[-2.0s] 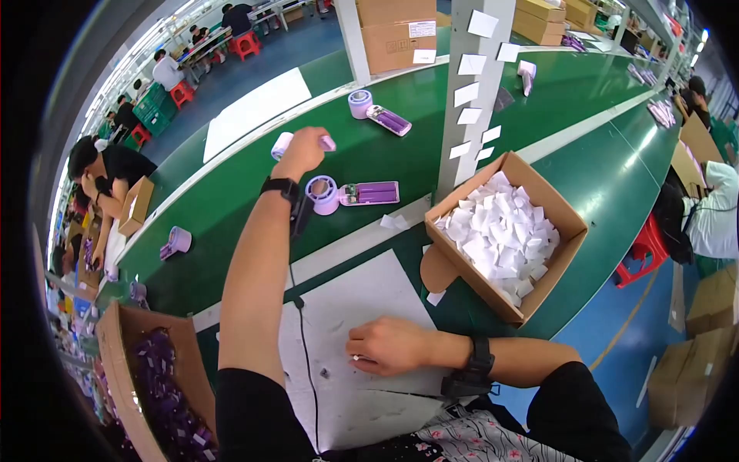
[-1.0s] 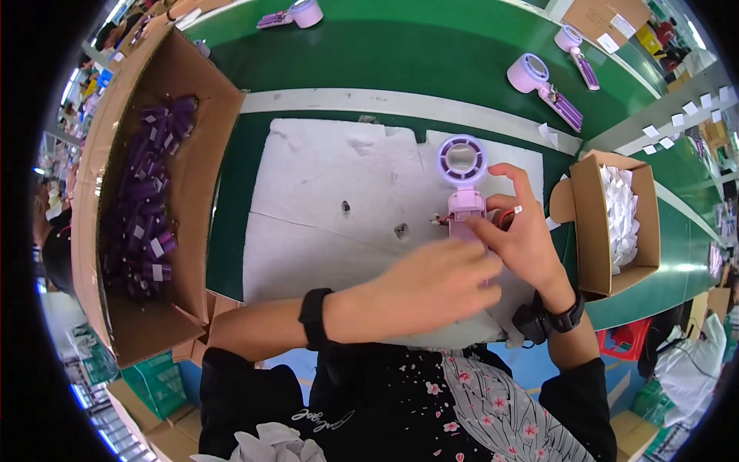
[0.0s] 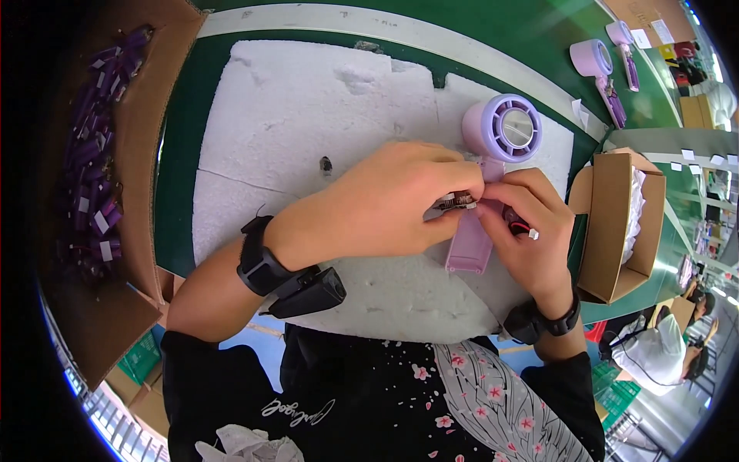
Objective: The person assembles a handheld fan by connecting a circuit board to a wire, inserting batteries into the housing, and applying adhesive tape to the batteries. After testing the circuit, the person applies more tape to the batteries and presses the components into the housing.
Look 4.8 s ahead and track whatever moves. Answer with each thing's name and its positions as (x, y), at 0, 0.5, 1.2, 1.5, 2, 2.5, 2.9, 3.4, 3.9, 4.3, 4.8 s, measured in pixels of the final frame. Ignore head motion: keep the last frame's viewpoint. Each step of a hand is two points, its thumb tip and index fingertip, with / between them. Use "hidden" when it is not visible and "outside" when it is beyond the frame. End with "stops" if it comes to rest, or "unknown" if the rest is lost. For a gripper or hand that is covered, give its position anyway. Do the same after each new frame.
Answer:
purple battery pack with wires: (516, 223) (512, 221) (503, 214) hidden hidden hidden hidden (498, 225) (526, 221) (513, 220) (520, 212)
small green circuit board: (455, 202) (452, 195) (448, 193) (459, 184) (454, 204) (449, 188) (449, 190) (446, 178) (447, 186) (450, 179) (454, 176)
left hand: (447, 211)/(466, 195) (442, 208)/(463, 190) (438, 214)/(459, 205) (450, 207)/(471, 189) (447, 230)/(465, 214) (458, 217)/(461, 204) (460, 212)/(462, 200) (454, 207)/(458, 194) (448, 213)/(468, 192) (444, 202)/(464, 184) (451, 208)/(466, 177)
right hand: (481, 207)/(484, 191) (470, 214)/(475, 196) (480, 207)/(481, 185) (487, 203)/(484, 176) (482, 212)/(478, 180) (477, 222)/(484, 202) (475, 221)/(481, 203) (477, 207)/(482, 194) (563, 176)/(550, 165) (516, 195)/(507, 186) (480, 199)/(479, 184)

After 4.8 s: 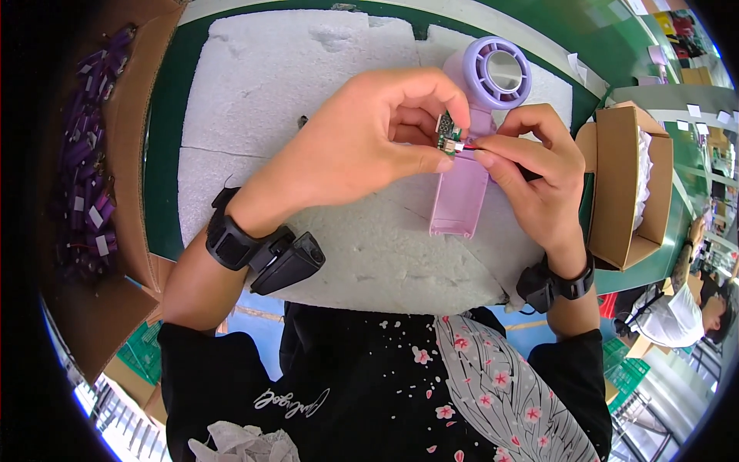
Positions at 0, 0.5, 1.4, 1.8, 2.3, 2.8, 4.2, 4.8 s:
purple battery pack with wires: (525, 171) hidden hidden (498, 190) (498, 191) (501, 194) (519, 191) (521, 187)
small green circuit board: (449, 133) (453, 134) (464, 136) (475, 129) (482, 133) (487, 139) stops
left hand: (448, 168)/(462, 132) (450, 160)/(460, 128) (443, 157)/(476, 120) (439, 146)/(479, 112) (449, 144)/(467, 120) (450, 149)/(469, 131) (447, 155)/(481, 124) (448, 147)/(477, 122)
right hand: (480, 159)/(478, 142) (481, 164)/(481, 147) (477, 169)/(479, 149) (475, 154)/(492, 114) (475, 148)/(491, 112) (484, 154)/(493, 117) (491, 156)/(507, 143) (493, 156)/(503, 138)

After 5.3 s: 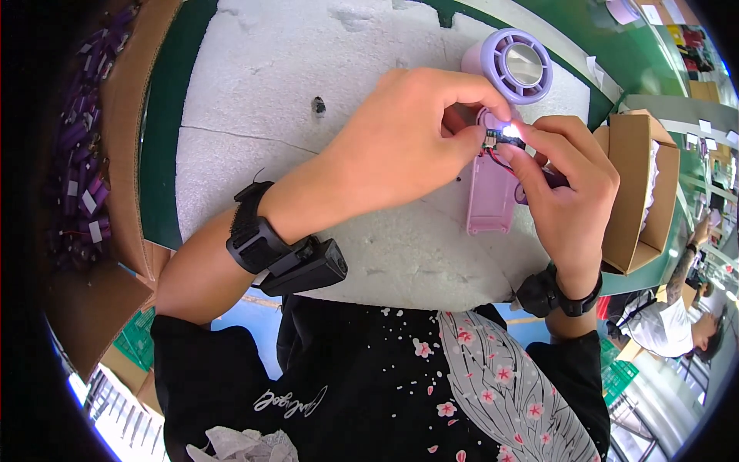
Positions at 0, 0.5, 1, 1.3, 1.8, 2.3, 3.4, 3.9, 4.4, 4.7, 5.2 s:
lilac handheld fan housing: (499, 125) (502, 132) (481, 92) (480, 90) (476, 92) (478, 89) (479, 92) (479, 98) (481, 93) (484, 90) (497, 104)
purple battery pack with wires: (537, 187) (540, 178) (532, 175) (537, 195) (570, 160) (485, 182) (486, 161) (477, 160) (487, 156) (490, 149) (498, 181)
small green circuit board: (503, 139) (506, 140) (485, 100) (482, 98) (487, 107) (504, 111) (500, 104) (483, 108) (492, 100) (494, 108) (492, 146)
left hand: (467, 134)/(493, 116) (475, 145)/(513, 135) (460, 117)/(486, 97) (457, 116)/(488, 89) (470, 122)/(496, 90) (474, 116)/(500, 94) (471, 109)/(498, 94) (465, 138)/(494, 96) (478, 144)/(500, 91) (482, 144)/(504, 88) (483, 175)/(503, 123)
right hand: (511, 151)/(521, 131) (517, 190)/(531, 154) (515, 211)/(515, 141) (553, 260)/(517, 122) (625, 203)/(526, 109) (496, 222)/(504, 135) (506, 205)/(511, 157) (495, 197)/(510, 158) (503, 194)/(512, 128) (491, 197)/(507, 111) (493, 165)/(502, 146)

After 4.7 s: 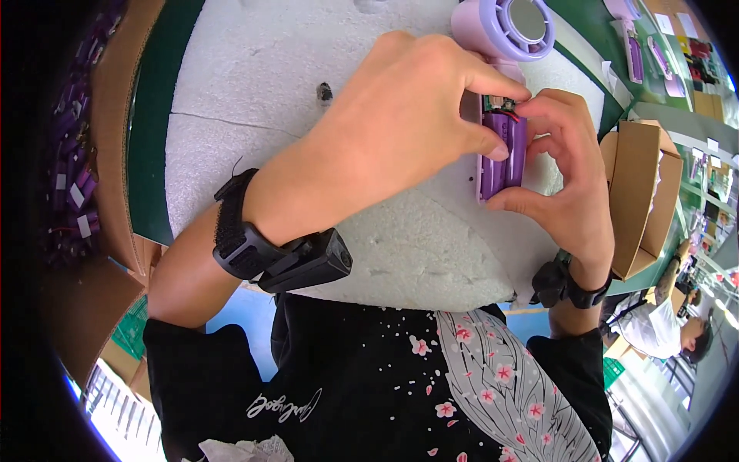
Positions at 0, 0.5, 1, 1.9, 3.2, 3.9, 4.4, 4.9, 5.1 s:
lilac handheld fan housing: (500, 92) (509, 111) (513, 100) (648, 27) stops
lilac handheld fan housing: hidden hidden hidden hidden (475, 73) (463, 72) (473, 91) (475, 109) (475, 109)
purple battery pack with wires: (502, 155) (505, 187) (508, 168) (646, 47) stops
purple battery pack with wires: hidden hidden hidden hidden hidden hidden (99, 157) (496, 162) (577, 144)
small green circuit board: (499, 104) (494, 142) (506, 115) outside hidden hidden hidden hidden hidden
small green circuit board: hidden hidden hidden hidden (437, 92) (425, 86) (434, 98) (442, 110) (446, 115)
left hand: (490, 143)/(516, 88) (487, 174)/(511, 123) (502, 142)/(520, 93) outside (383, 79)/(390, 56) (109, 150)/(101, 134) (108, 151)/(93, 140) (520, 173)/(534, 106) (559, 186)/(576, 115)
right hand: (494, 196)/(517, 112) (497, 164)/(508, 146) (505, 193)/(512, 138) (467, 126)/(474, 108) (487, 96)/(525, 41) (478, 86)/(512, 32) (487, 96)/(513, 46) (490, 176)/(515, 118) (524, 135)/(551, 101)

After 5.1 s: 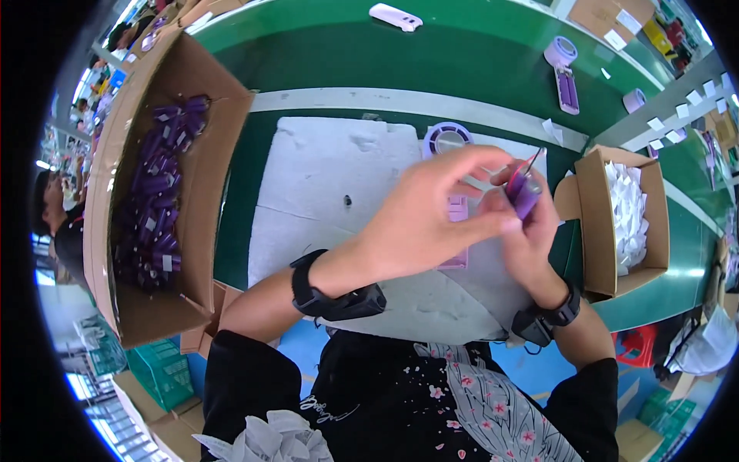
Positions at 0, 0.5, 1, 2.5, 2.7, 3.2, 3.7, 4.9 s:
lilac handheld fan housing: (450, 191) (479, 191) (483, 187) (479, 184) (476, 192) (472, 190) (476, 196) (477, 194)
purple battery pack with wires: (522, 194) (508, 226) (510, 243) (531, 228) (519, 237) (513, 244) (514, 243) (519, 236)
small green circuit board: (446, 201) (449, 210) (462, 217) (458, 201) (454, 203) (450, 202) (448, 208) (458, 207)
left hand: (501, 223)/(506, 173) (458, 230)/(464, 185) (460, 232)/(475, 210) (452, 223)/(470, 201) (450, 227)/(468, 205) (462, 225)/(469, 214) (460, 222)/(467, 212) (449, 220)/(465, 200)
right hand: (491, 201)/(506, 171) (484, 219)/(496, 205) (488, 232)/(495, 219) (492, 229)/(505, 208) (486, 234)/(487, 209) (484, 237)/(490, 226) (480, 233)/(488, 221) (481, 239)/(487, 228)

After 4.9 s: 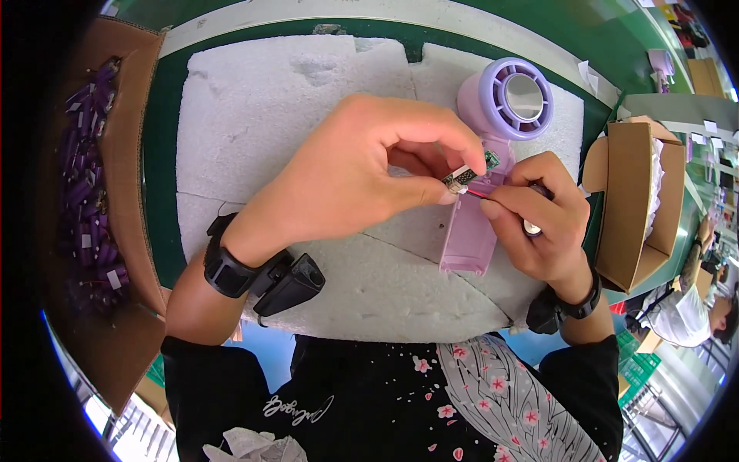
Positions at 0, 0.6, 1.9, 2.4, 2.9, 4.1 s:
purple battery pack with wires: (535, 214) (539, 215) (532, 202) (535, 195) (545, 199) (544, 198)
small green circuit board: (461, 178) (463, 179) (500, 174) (500, 170) (497, 174) (499, 181)
left hand: (446, 194)/(472, 170) (456, 208)/(471, 174) (458, 185)/(484, 165) (459, 178)/(486, 158) (452, 186)/(502, 154) (461, 178)/(508, 169)
right hand: (483, 209)/(494, 200) (492, 206)/(500, 197) (493, 191)/(506, 153) (496, 181)/(509, 146) (512, 183)/(522, 165) (508, 196)/(521, 168)

